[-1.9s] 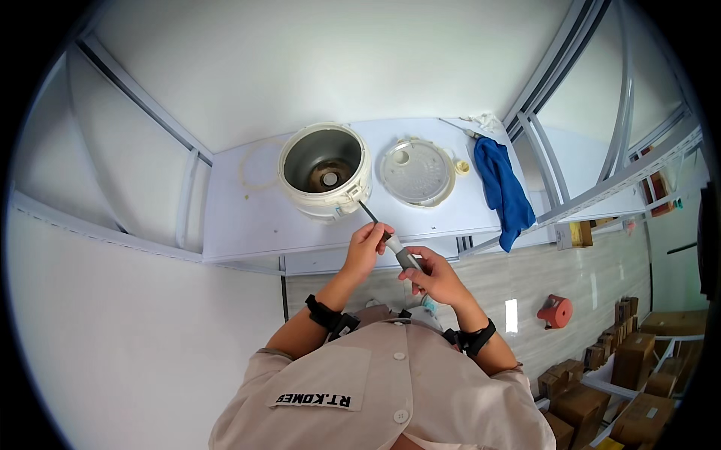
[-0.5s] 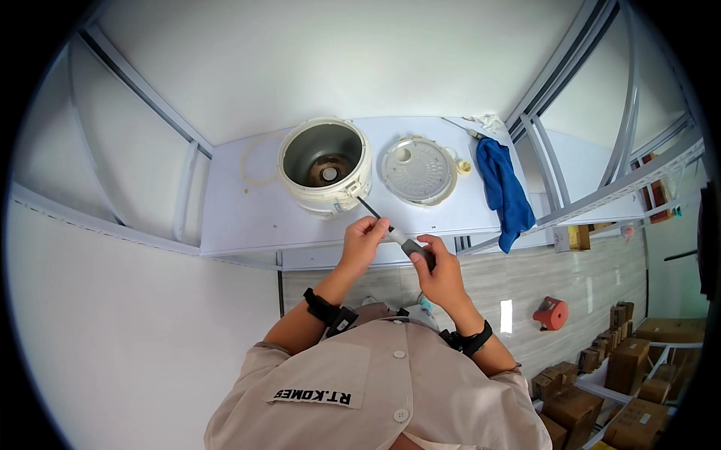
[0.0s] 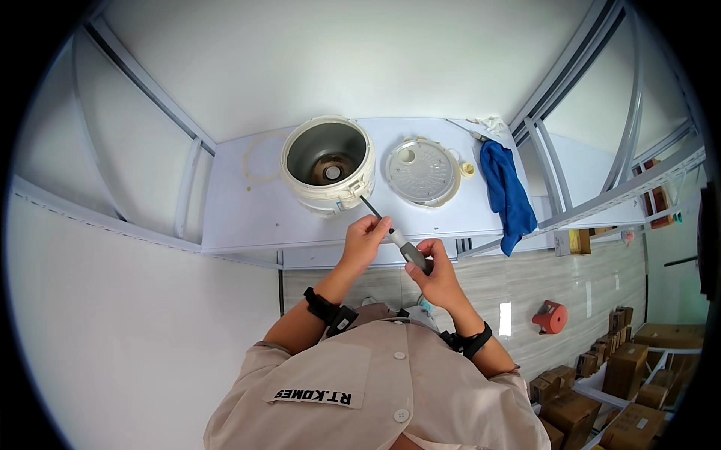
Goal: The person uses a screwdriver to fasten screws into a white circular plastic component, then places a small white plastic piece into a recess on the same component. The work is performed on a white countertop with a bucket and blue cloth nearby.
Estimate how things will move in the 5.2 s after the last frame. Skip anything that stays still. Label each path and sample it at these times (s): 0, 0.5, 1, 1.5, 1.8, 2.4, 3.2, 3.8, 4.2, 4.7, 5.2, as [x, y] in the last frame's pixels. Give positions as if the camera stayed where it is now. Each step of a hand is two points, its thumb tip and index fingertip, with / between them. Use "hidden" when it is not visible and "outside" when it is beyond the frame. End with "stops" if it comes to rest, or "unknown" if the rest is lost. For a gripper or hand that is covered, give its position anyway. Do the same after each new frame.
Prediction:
grey-handled screwdriver: [398, 237] [398, 236] [394, 237] [394, 237] [392, 236] [392, 236] [389, 238] [393, 236] [394, 232] [395, 234] [433, 228]
left hand: [388, 218]/[388, 231] [386, 218]/[392, 227] [383, 218]/[389, 230] [381, 219]/[388, 228] [381, 216]/[386, 225] [383, 217]/[381, 232] [380, 218]/[387, 227] [384, 220]/[391, 228] [385, 219]/[391, 229] [386, 218]/[390, 228] [352, 205]/[341, 192]
right hand: [411, 259]/[416, 245] [415, 255]/[421, 241] [407, 262]/[414, 244] [409, 257]/[411, 241] [414, 249]/[407, 243] [403, 257]/[409, 241] [408, 246]/[396, 249] [403, 250]/[402, 242] [402, 259]/[408, 236] [404, 252]/[401, 242] [438, 251]/[438, 235]

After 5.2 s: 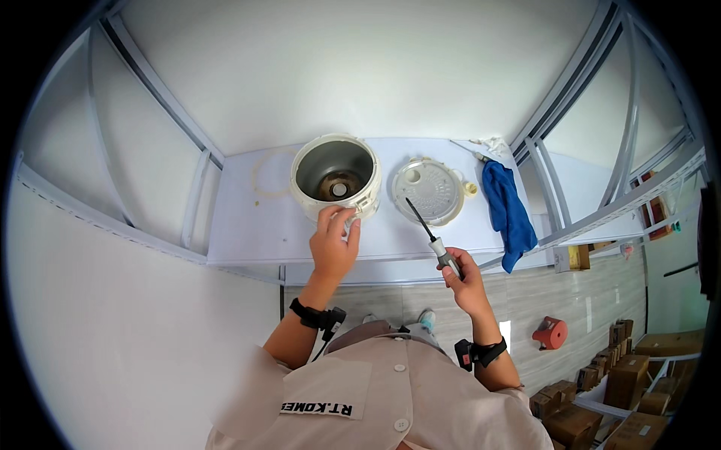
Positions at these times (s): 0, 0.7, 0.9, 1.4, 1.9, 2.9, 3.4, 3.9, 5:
grey-handled screwdriver: [437, 245] [442, 244] [448, 237] [460, 205] [458, 180] [445, 167] [455, 158] [475, 144] [418, 161]
white rice cooker body: [335, 180] [339, 184] [348, 192] [348, 196] [368, 247] stops
round metal inner lid with hole: [427, 191] [427, 191] [427, 191] [427, 191] [427, 191] [422, 192] [428, 184] [446, 166] [370, 179]
left hand: [360, 222]/[350, 209] [369, 225]/[354, 211] [378, 233]/[365, 219] [386, 229]/[384, 218] [441, 222]/[435, 223] [410, 218]/[386, 210] [414, 207]/[390, 198] [428, 189]/[405, 173] [329, 191]/[319, 185]
right hand: [442, 267]/[442, 252] [445, 263]/[445, 250] [448, 257]/[448, 244] [449, 227]/[455, 225] [456, 195]/[464, 188] [445, 183]/[449, 177] [454, 179]/[457, 173] [474, 169]/[471, 157] [419, 193]/[415, 175]

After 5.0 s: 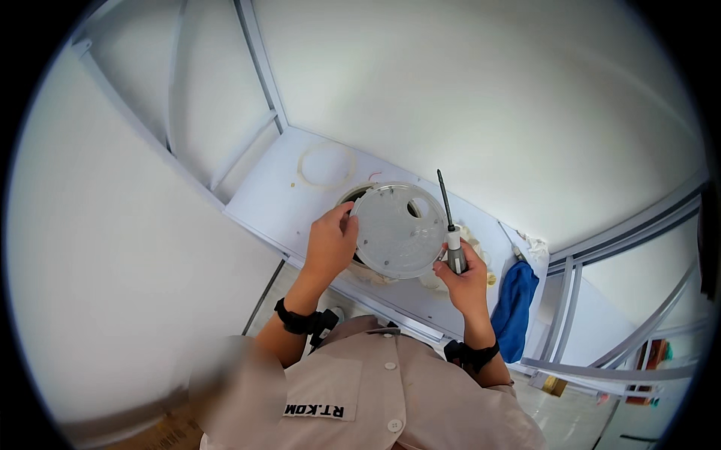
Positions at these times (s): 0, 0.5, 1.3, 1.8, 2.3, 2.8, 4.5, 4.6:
grey-handled screwdriver: [453, 235] [432, 250] [426, 258] [418, 257] [418, 258] [414, 261] [431, 274] [430, 273]
round metal inner lid with hole: [397, 231] [378, 233] [379, 235] stops
left hand: [355, 219]/[351, 207] [341, 208]/[345, 196] [352, 210]/[357, 199] [353, 212]/[357, 201] [351, 214]/[356, 203] [353, 215]/[358, 203] [382, 253]/[385, 249] [383, 253]/[385, 249]
right hand: [436, 265]/[443, 246] [409, 272]/[423, 258] [407, 277]/[424, 264] [405, 275]/[417, 264] [405, 278]/[417, 264] [403, 278]/[414, 267] [415, 289]/[429, 280] [416, 289]/[430, 279]

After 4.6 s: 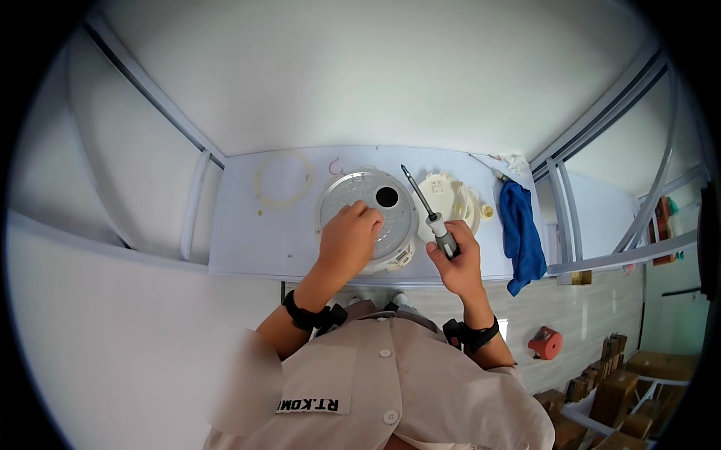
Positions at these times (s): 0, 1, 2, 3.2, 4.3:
grey-handled screwdriver: [435, 223] [451, 204] [501, 225] [441, 194] [431, 196]
left hand: [379, 226]/[378, 221] [387, 239]/[386, 232] [435, 226]/[439, 216] [401, 237]/[405, 212] [405, 246]/[396, 216]
right hand: [429, 245]/[438, 229] [469, 227]/[472, 202] [523, 235]/[521, 217] [456, 183]/[483, 120] [442, 186]/[465, 121]

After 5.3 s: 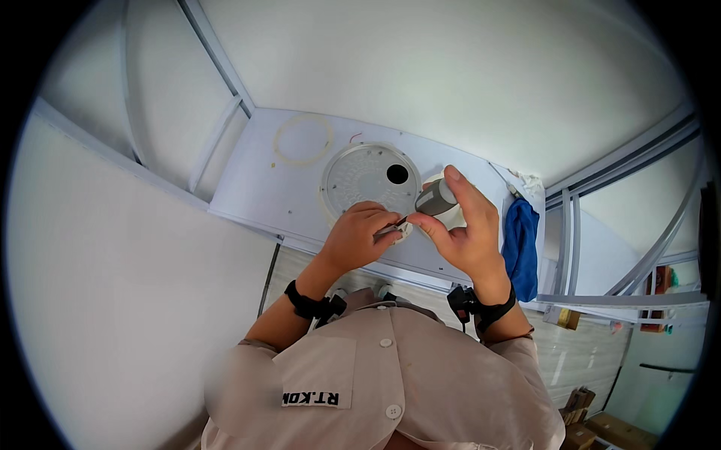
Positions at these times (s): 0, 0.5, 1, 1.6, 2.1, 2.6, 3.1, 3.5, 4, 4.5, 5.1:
right hand: [408, 222]/[440, 162] [424, 205]/[443, 151] [407, 211]/[424, 156] [412, 208]/[432, 156] [412, 204]/[440, 150] [420, 198]/[439, 147] [408, 218]/[420, 167] [410, 205]/[433, 153] [402, 220]/[421, 160] [410, 222]/[431, 175] [412, 226]/[424, 180]

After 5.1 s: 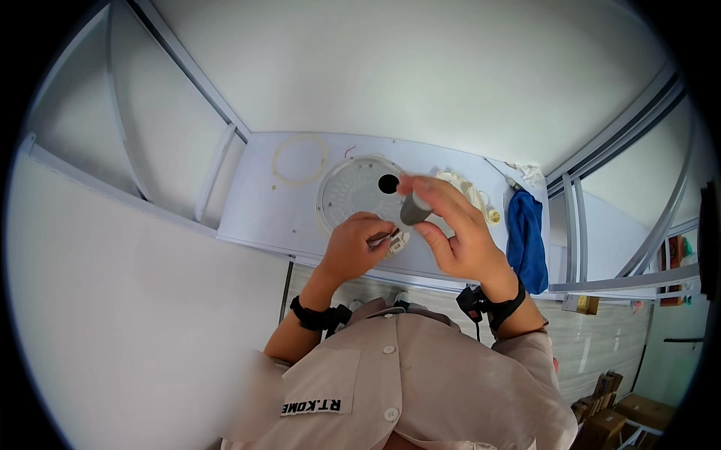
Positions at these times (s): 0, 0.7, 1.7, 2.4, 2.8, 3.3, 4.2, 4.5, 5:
grey-handled screwdriver: [410, 216] [407, 214] [416, 200] [420, 208] [419, 211] [413, 226] [418, 223] [431, 218] [461, 211]
left hand: [386, 242]/[391, 229] [388, 240]/[390, 230] [391, 237]/[388, 230] [390, 238]/[388, 231] [384, 242]/[384, 236] [348, 235]/[346, 225] [384, 222]/[382, 222] [385, 227]/[386, 228] [384, 217]/[384, 212]
right hand: [404, 235]/[407, 190] [401, 230]/[405, 187] [403, 200]/[438, 146] [422, 214]/[402, 189] [419, 220]/[403, 198] [404, 234]/[396, 214] [402, 231]/[401, 212] [410, 225]/[411, 203] [490, 203]/[482, 168]

